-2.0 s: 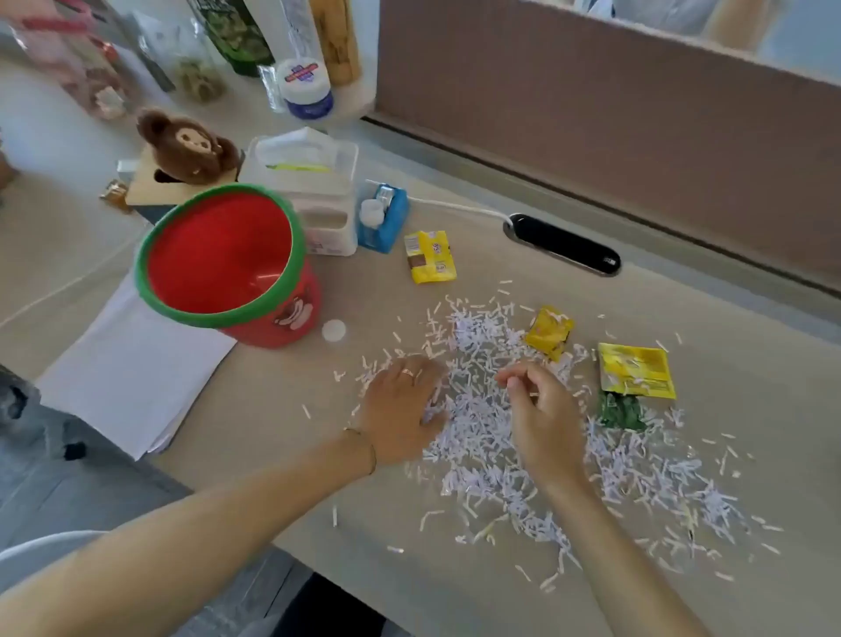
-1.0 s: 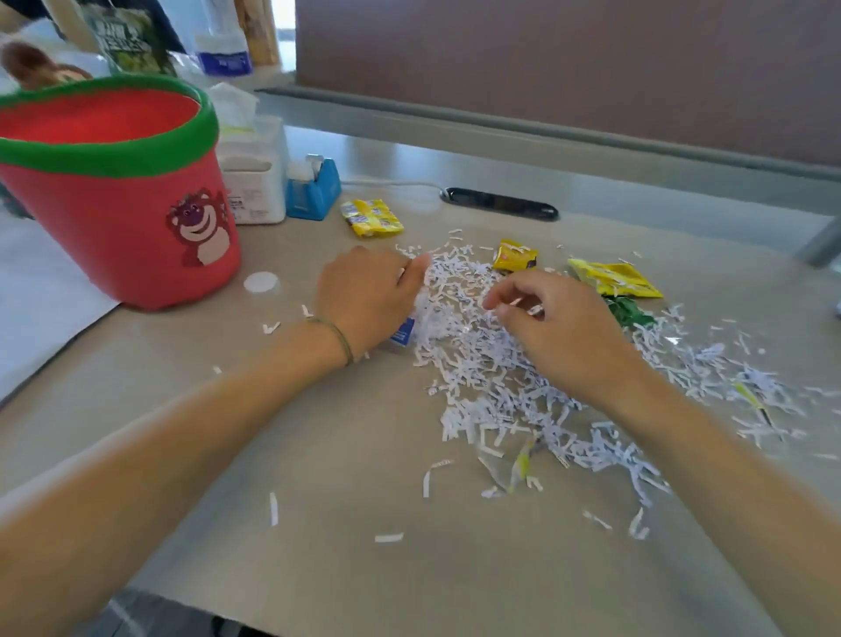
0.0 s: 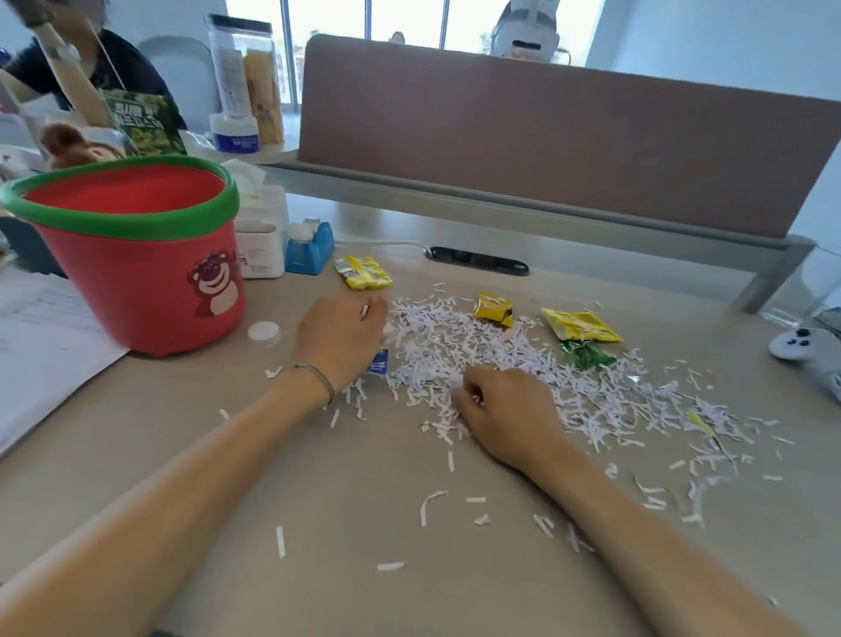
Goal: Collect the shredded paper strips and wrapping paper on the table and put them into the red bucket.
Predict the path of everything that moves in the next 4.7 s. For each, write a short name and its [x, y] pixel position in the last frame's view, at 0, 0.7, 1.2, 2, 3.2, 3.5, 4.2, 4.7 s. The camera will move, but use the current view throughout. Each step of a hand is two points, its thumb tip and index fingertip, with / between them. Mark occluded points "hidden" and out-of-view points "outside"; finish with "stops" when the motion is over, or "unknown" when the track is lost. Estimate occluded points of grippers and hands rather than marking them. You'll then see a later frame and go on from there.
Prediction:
crushed clear plastic with blue label: [380, 360] [290, 128] [133, 133] hidden hidden hidden hidden hidden
handful of shredded paper strips: [463, 397] [412, 203] [289, 156] [191, 136] hidden hidden hidden hidden
white bottle cap: [264, 332] [264, 332] [264, 332] [264, 332] [264, 332] [264, 332] [287, 308] [303, 292]
left hand: [377, 289]/[363, 335] [265, 71]/[257, 116] [112, 81]/[107, 102] [79, 147]/[131, 161] [155, 128]/[190, 137] [277, 260]/[297, 255] [299, 288]/[303, 268] [286, 273]/[317, 283]
right hand: [456, 383]/[478, 403] [402, 165]/[401, 173] [276, 122]/[280, 128] [172, 93]/[163, 96] [226, 144]/[206, 160] [323, 217]/[303, 231] [368, 270]/[369, 260] [353, 277]/[363, 253]

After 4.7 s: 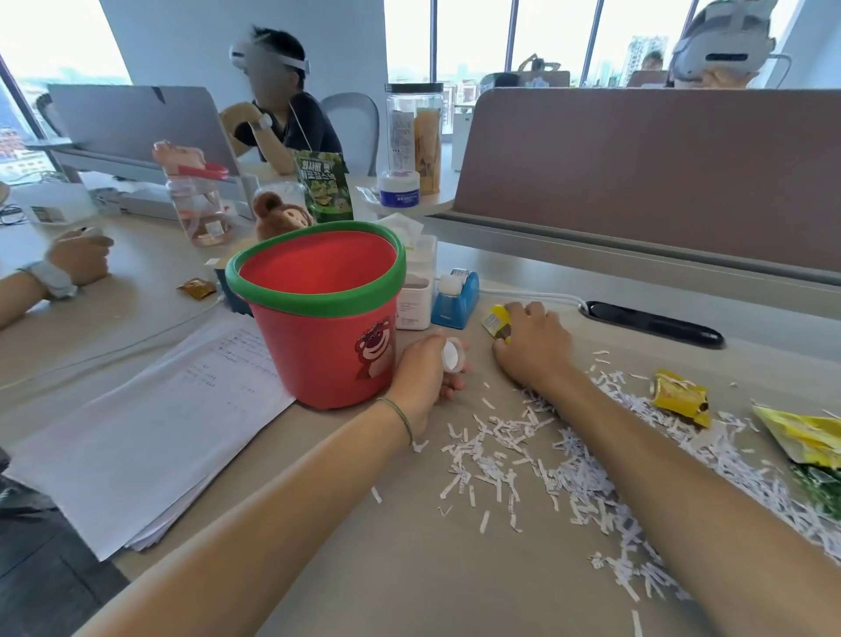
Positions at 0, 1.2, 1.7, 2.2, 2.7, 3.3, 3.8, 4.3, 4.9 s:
yellow snack wrapper with white patch: [498, 322] [438, 219] [338, 271] hidden hidden hidden hidden hidden hidden
small dark yellow wrapper: [682, 397] [682, 397] [682, 397] [682, 397] [682, 397] [703, 390] [697, 379] [677, 361] [485, 196]
large yellow and brown wrapper: [804, 435] [804, 435] [804, 435] [804, 435] [804, 435] [804, 435] [775, 424] [786, 374] [595, 232]
left hand: [437, 336]/[466, 347] [337, 236]/[328, 250] [270, 215]/[280, 227] [435, 238]/[440, 246] [658, 342]/[659, 340] [705, 392]/[688, 378] [687, 369]/[696, 377] [655, 354]/[668, 355] [472, 189]/[479, 189]
right hand: [501, 338]/[512, 310] [443, 210]/[443, 186] [328, 263]/[327, 221] [533, 249]/[515, 252] [777, 331]/[753, 335] outside [835, 456]/[778, 409] outside/[813, 382] [633, 224]/[616, 244]

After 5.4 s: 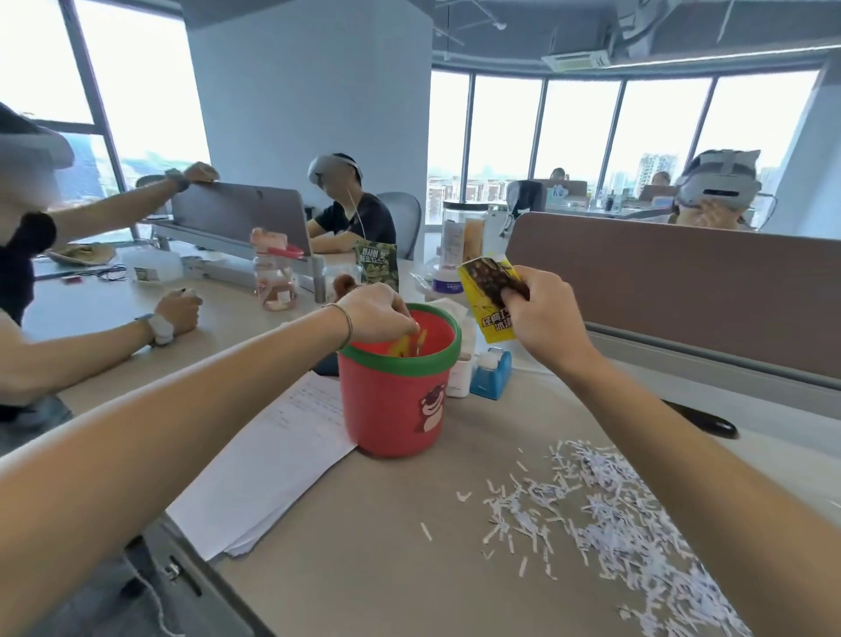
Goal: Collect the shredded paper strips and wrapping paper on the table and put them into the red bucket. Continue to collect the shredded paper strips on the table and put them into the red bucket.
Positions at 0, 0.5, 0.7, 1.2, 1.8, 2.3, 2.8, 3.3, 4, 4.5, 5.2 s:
large yellow and brown wrapper: [493, 296] [406, 293] [393, 336] hidden hidden hidden hidden hidden hidden hidden hidden
handful of shredded paper strips: hidden hidden hidden hidden hidden [700, 545] [650, 505] [629, 478] [582, 401] [459, 271] [402, 337]
handful of shredded paper strips: hidden hidden hidden hidden hidden hidden [698, 508] [693, 521] [669, 427] [541, 317] [471, 307]
left hand: [419, 322]/[413, 330] [359, 283]/[366, 296] [354, 292]/[360, 304] [484, 317]/[492, 323] [674, 456]/[657, 427] [726, 569]/[685, 524] [655, 475]/[630, 502] [628, 446]/[608, 465] [597, 358]/[598, 377] [459, 240]/[463, 254] [420, 305]/[407, 320]
right hand: [509, 287]/[501, 303] [418, 288]/[409, 290] [412, 316]/[401, 282] [537, 336]/[515, 333] [787, 438]/[754, 437] [811, 501]/[774, 493] [696, 498]/[695, 477] [694, 499]/[723, 537] [657, 391]/[674, 415] [534, 290]/[529, 299] [464, 281]/[464, 296]

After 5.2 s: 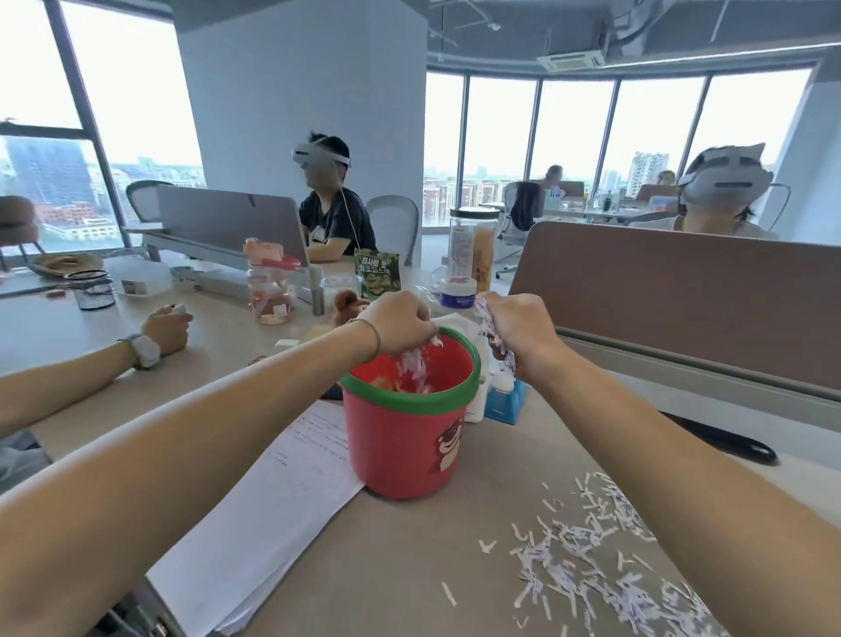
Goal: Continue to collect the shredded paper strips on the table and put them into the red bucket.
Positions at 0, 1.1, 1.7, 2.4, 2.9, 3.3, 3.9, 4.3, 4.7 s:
small green wrapper: outside outside outside outside outside outside outside [810, 488] [575, 347]
clear plastic wrapper: outside outside outside outside outside outside outside outside [684, 374]
left hand: [432, 328]/[419, 345] [407, 336]/[393, 353] [683, 427]/[674, 433] outside outside outside outside [804, 488]/[809, 474] [575, 347]/[579, 331]
right hand: [482, 302]/[483, 319] [417, 345]/[412, 356] [744, 432]/[723, 445] outside outside outside outside outside [647, 357]/[655, 385]

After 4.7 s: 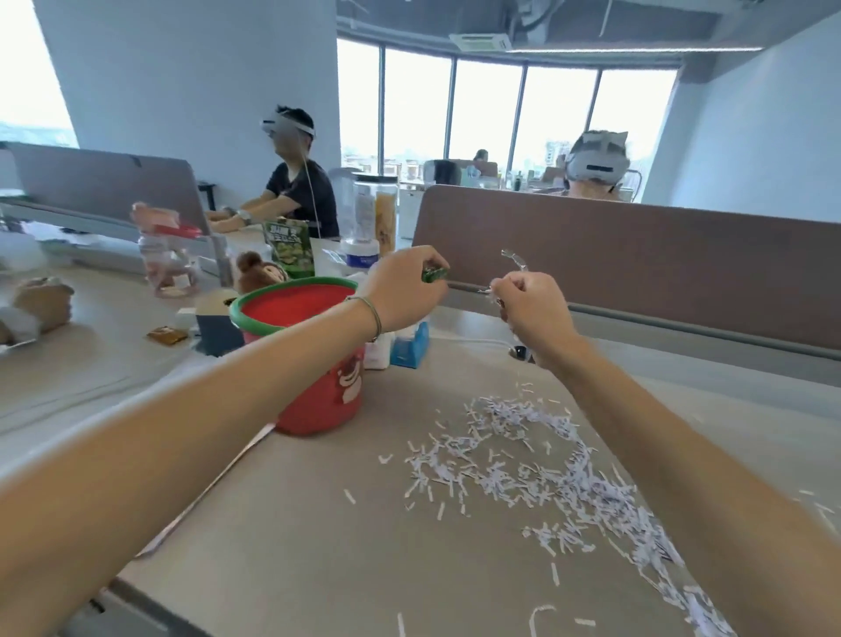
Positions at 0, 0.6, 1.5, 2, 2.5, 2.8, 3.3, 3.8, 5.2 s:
clear plastic wrapper: [501, 282] [352, 218] [295, 304] hidden hidden hidden hidden hidden hidden
handful of shredded paper strips: hidden hidden [432, 465] [432, 465] [439, 464] [466, 452] [509, 433] [513, 438] [404, 261]
handful of shredded paper strips: hidden hidden hidden hidden hidden hidden [583, 493] [552, 484] [464, 284]
left hand: [443, 281]/[449, 270] [324, 315]/[334, 314] [258, 293]/[279, 297] [305, 296]/[324, 295] [442, 497]/[442, 425] [488, 481]/[474, 406] [512, 437]/[495, 435] [515, 423]/[489, 440] [407, 238]/[398, 250]
right hand: [497, 285]/[502, 306] [368, 219]/[373, 242] [294, 296]/[305, 306] [339, 304]/[331, 300] [498, 409]/[480, 393] [538, 415]/[522, 398] [553, 419]/[541, 396] [540, 489]/[537, 457] [454, 259]/[459, 264]

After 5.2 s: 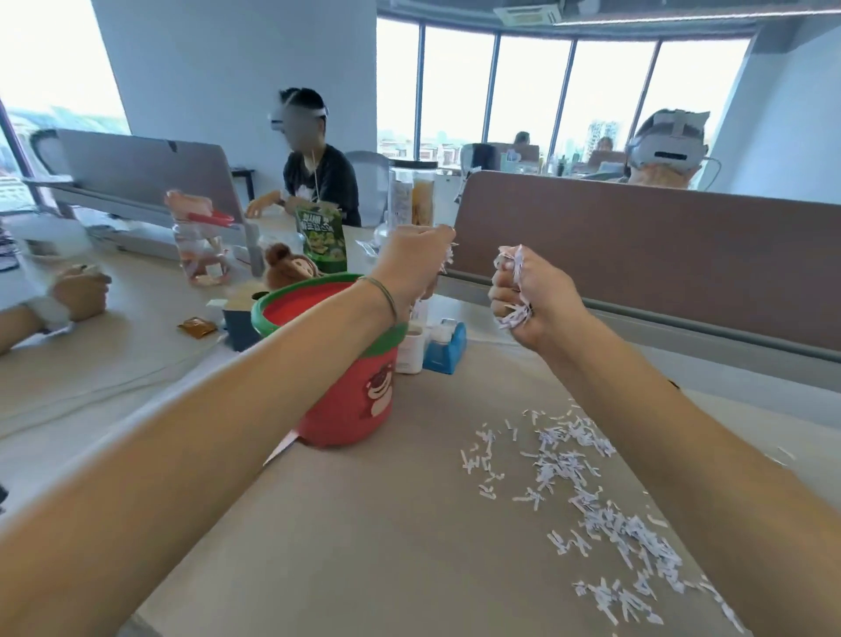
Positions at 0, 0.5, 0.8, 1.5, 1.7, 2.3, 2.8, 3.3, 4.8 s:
handful of shredded paper strips: [444, 260] [339, 292] hidden hidden hidden hidden hidden hidden hidden
handful of shredded paper strips: [514, 289] [424, 273] [392, 273] [326, 314] hidden hidden hidden hidden hidden
handful of shredded paper strips: hidden hidden hidden hidden [479, 457] [479, 457] [551, 461] [605, 516] [661, 493]
handful of shredded paper strips: hidden hidden hidden hidden hidden hidden hidden [771, 595] [724, 531]
left hand: [449, 234]/[439, 249] [349, 259]/[335, 271] [345, 278]/[336, 297] [305, 253]/[293, 278] [317, 251]/[310, 277] [493, 320]/[492, 333] [543, 436]/[538, 401] [625, 543]/[618, 490] [670, 475]/[636, 493]
right hand: [502, 259]/[509, 267] [419, 239]/[409, 248] [388, 236]/[377, 245] [327, 267]/[322, 285] [329, 284]/[322, 300] [520, 344]/[508, 363] [607, 407]/[593, 424] [661, 452]/[646, 466] [710, 535]/[755, 578]

